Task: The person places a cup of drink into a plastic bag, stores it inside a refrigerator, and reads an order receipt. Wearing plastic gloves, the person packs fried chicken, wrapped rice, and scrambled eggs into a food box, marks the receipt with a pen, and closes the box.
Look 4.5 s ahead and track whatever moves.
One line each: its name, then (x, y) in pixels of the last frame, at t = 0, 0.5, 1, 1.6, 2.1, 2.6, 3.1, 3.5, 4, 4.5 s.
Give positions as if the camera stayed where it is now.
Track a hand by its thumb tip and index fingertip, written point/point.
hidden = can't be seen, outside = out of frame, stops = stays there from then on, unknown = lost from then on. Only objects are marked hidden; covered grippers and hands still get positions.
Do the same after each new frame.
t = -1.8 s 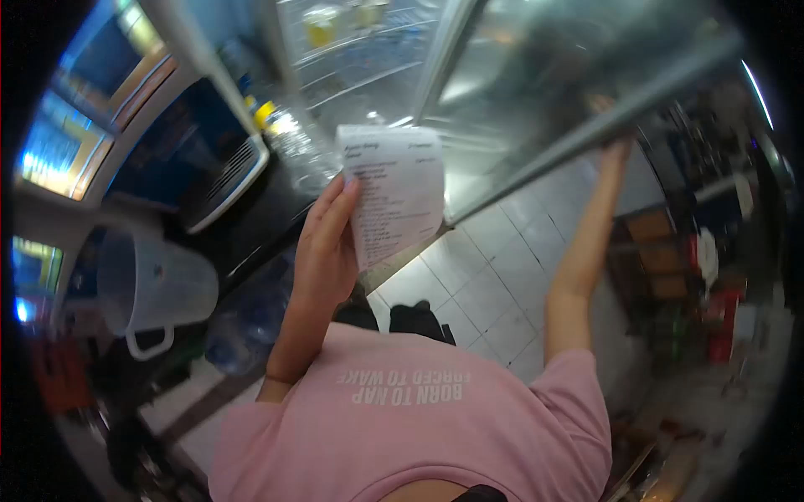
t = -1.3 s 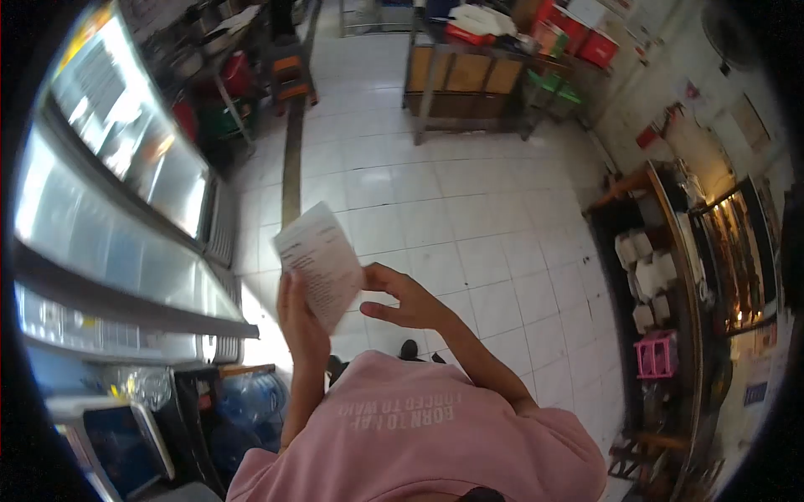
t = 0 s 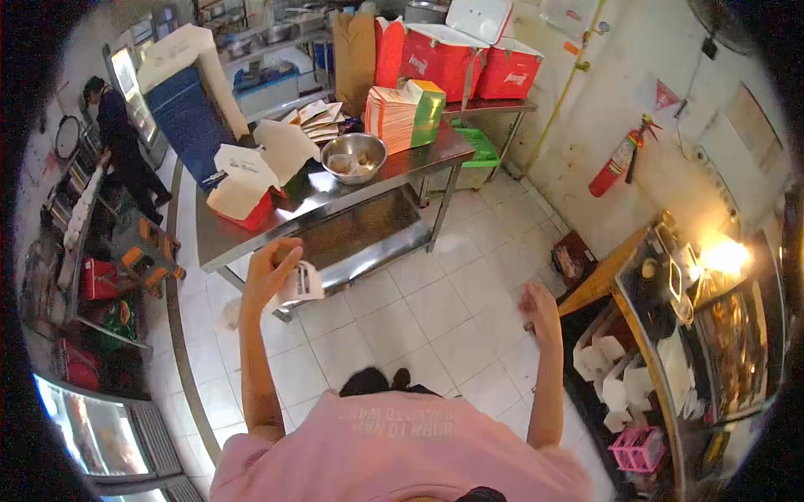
white order receipt: (297, 286) (347, 143) (385, 128) (422, 114) (262, 147) (267, 162) (260, 162) (284, 121) (293, 76) (615, 158)
paper-wrapped rice: hidden hidden (440, 56) (447, 40) (453, 26) (319, 77) (307, 125) (316, 134) (400, 67) (597, 280)
cardboard food box: (279, 157) (279, 157) (279, 157) (279, 157) (280, 157) (278, 163) (278, 165) (278, 146) (311, 39) (600, 261)
left hand: (296, 250)/(296, 246) (330, 116)/(337, 124) (363, 118)/(374, 127) (403, 106)/(380, 103) (284, 115)/(271, 132) (278, 128)/(281, 136) (278, 125)/(279, 133) (286, 106)/(286, 112) (299, 59)/(301, 57) (621, 214)/(625, 224)
right hand: (533, 287)/(526, 288) (481, 42)/(478, 48) (437, 36)/(435, 36) (438, 75)/(435, 76) (453, 35)/(444, 26) (337, 81)/(312, 80) (319, 125)/(289, 123) (311, 136)/(299, 135) (404, 61)/(396, 59) (592, 281)/(593, 268)

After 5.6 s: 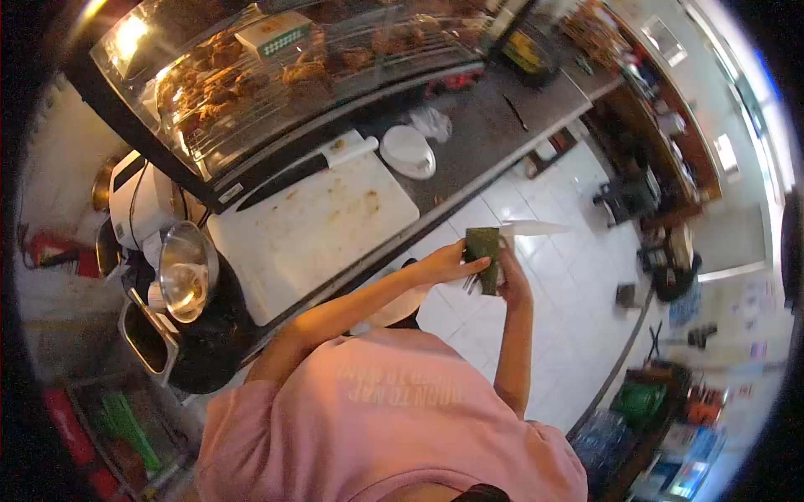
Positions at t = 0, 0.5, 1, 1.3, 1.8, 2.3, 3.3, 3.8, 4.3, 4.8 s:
white order receipt: (402, 305) (421, 172) (410, 175) (429, 139) (308, 245) (280, 246) (292, 258) (294, 259) (323, 202) (336, 118)
cardboard food box: (490, 251) (489, 117) (480, 111) stops
left hand: (488, 262)/(480, 242) (468, 129)/(442, 114) (434, 123)/(425, 118) (430, 139)/(416, 117) (346, 179)/(336, 177) (340, 199)/(335, 195) (346, 191)/(330, 190) (349, 194)/(335, 197) (322, 170)/(306, 163) (310, 83)/(269, 118)
right hand: (496, 247)/(494, 233) (472, 124)/(471, 120) (467, 124)/(459, 123) (425, 135)/(414, 129) (349, 155)/(337, 152) (355, 135)/(325, 131) (322, 168)/(318, 164) (329, 130)/(315, 140) (384, 116)/(382, 118) (482, 115)/(474, 112)

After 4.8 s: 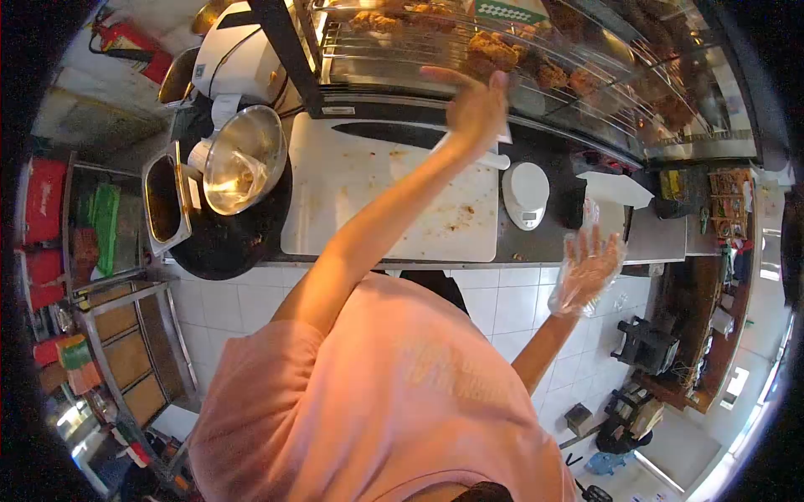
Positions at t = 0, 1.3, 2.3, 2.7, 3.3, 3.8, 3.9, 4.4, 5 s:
white order receipt: (500, 132) (400, 269) (401, 283) (423, 303) (427, 302) (411, 295) (400, 289) (334, 322) (310, 354)
sliding glass display door: (433, 53) (606, 101) stops
fried chicken piece: hidden hidden hidden hidden (401, 99) (408, 172) (408, 180) (623, 236) (607, 226)
left hand: (502, 77)/(433, 74) (419, 235)/(426, 221) (413, 292)/(419, 272) (427, 315)/(439, 299) (436, 313)/(444, 304) (418, 304)/(421, 301) (404, 298)/(407, 292) (340, 292)/(340, 285) (289, 347)/(296, 340)
right hand: (619, 252)/(612, 233) outside (430, 30)/(442, 7) (441, 20)/(455, 17) (450, 79)/(381, 75) (396, 177)/(403, 156) (395, 182)/(400, 167) (621, 224)/(633, 225) (286, 258)/(273, 237)

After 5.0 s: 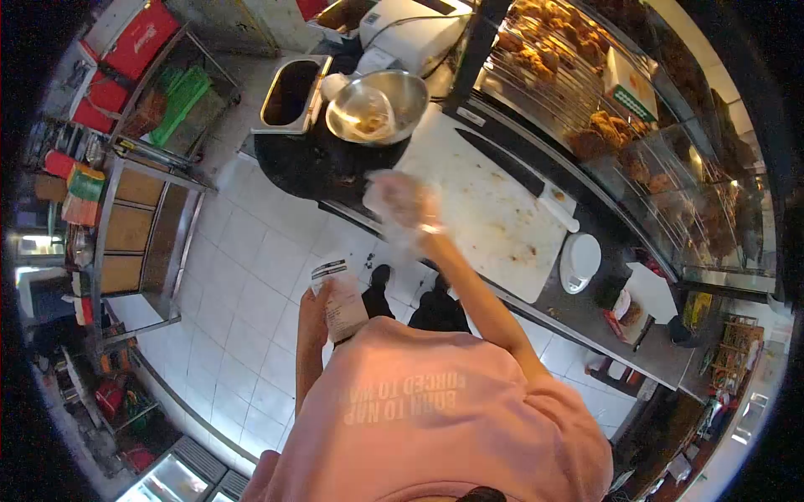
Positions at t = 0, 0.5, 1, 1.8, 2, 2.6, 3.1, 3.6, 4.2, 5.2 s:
white order receipt: (340, 301) (277, 300) (375, 261) (544, 333) (542, 339) (522, 353) (507, 352) (520, 345) stops
black stone pestle: hidden (324, 148) (555, 317) (664, 348) (694, 352) (631, 324) (629, 315) (629, 320) (663, 324) (639, 314)
left hand: (327, 283)/(333, 282) (264, 281)/(273, 281) (377, 235)/(381, 234) (555, 312)/(547, 309) (553, 322)/(547, 320) (529, 337)/(522, 332) (514, 333)/(508, 330) (526, 328)/(520, 325) (523, 328)/(516, 326) (528, 325)/(521, 322)
right hand: (379, 200)/(378, 177) (308, 167)/(333, 142) (568, 325)/(551, 312) (661, 360)/(675, 338) (684, 365)/(701, 341) (644, 329)/(653, 319) (635, 323)/(638, 315) (637, 328)/(640, 318) (662, 333)/(670, 320) (641, 325)/(644, 316)

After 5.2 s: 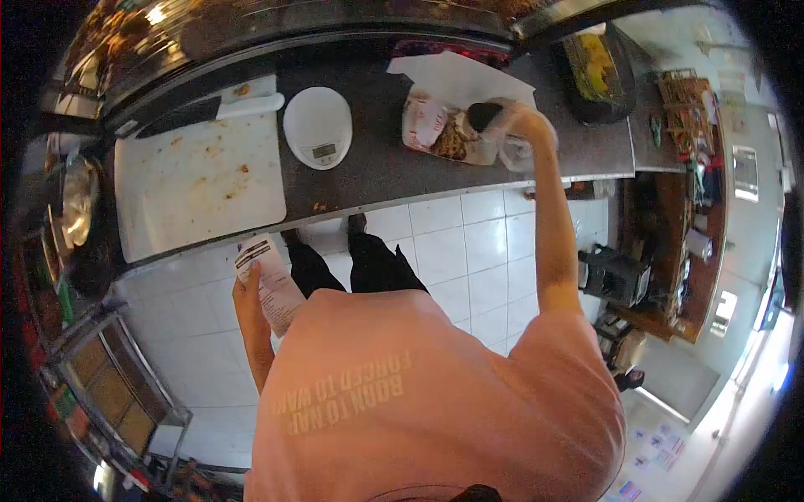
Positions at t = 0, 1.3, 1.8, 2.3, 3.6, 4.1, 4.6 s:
white order receipt: (270, 282) (136, 197) (395, 226) (378, 198) (536, 109) (586, 82) (578, 115)
sliding glass display door: outside outside outside (168, 5) outside hidden hidden
black stone pestle: (485, 117) (146, 182) stops
left hand: (254, 261)/(261, 257) (108, 205)/(123, 182) (259, 30)/outside (138, 82)/(132, 53) (535, 78)/(540, 69) (595, 78)/(575, 60) (582, 108)/(563, 80)
right hand: (497, 129)/(495, 115) (177, 215)/(182, 205) (414, 234)/(406, 229) (390, 213)/(404, 181) (537, 165)/(527, 167) (570, 5)/outside (625, 59)/(644, 55)

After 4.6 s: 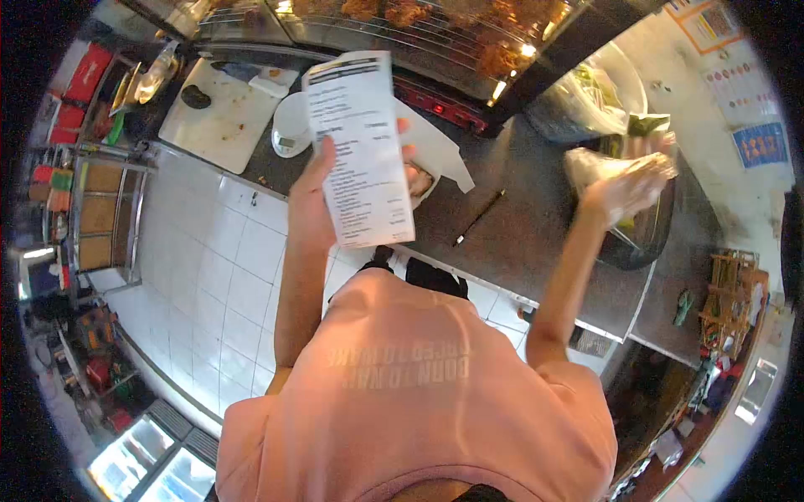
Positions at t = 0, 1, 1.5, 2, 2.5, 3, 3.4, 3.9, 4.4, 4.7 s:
white order receipt: (361, 151) (370, 192) (583, 247) (597, 232) (639, 178) (639, 157) (600, 185) stops
cardboard food box: (427, 163) (457, 184) (569, 261) stops
small plastic packet with green leaf: (648, 136) (449, 192) (567, 267) stops
green plastic scoop: hidden hidden (624, 215) (624, 215) (624, 215) (641, 209) (635, 205) (629, 200) (622, 219) (626, 222)
left hand: (323, 132)/(379, 114) (332, 171)/(398, 155) (587, 236)/(586, 211) (607, 225)/(594, 196) (646, 207)/(636, 185) (637, 179)/(632, 154) (599, 193)/(591, 193) (598, 209)/(589, 198) (603, 210)/(596, 206) (603, 210)/(595, 205)
right hand: (623, 157)/(651, 154) (493, 211)/(492, 203) (607, 280)/(596, 275) (638, 260)/(626, 251) (632, 229)/(632, 230) (640, 228)/(640, 225) (632, 227)/(633, 222) (629, 233)/(629, 230) (622, 236)/(621, 235) (628, 248)/(629, 244)

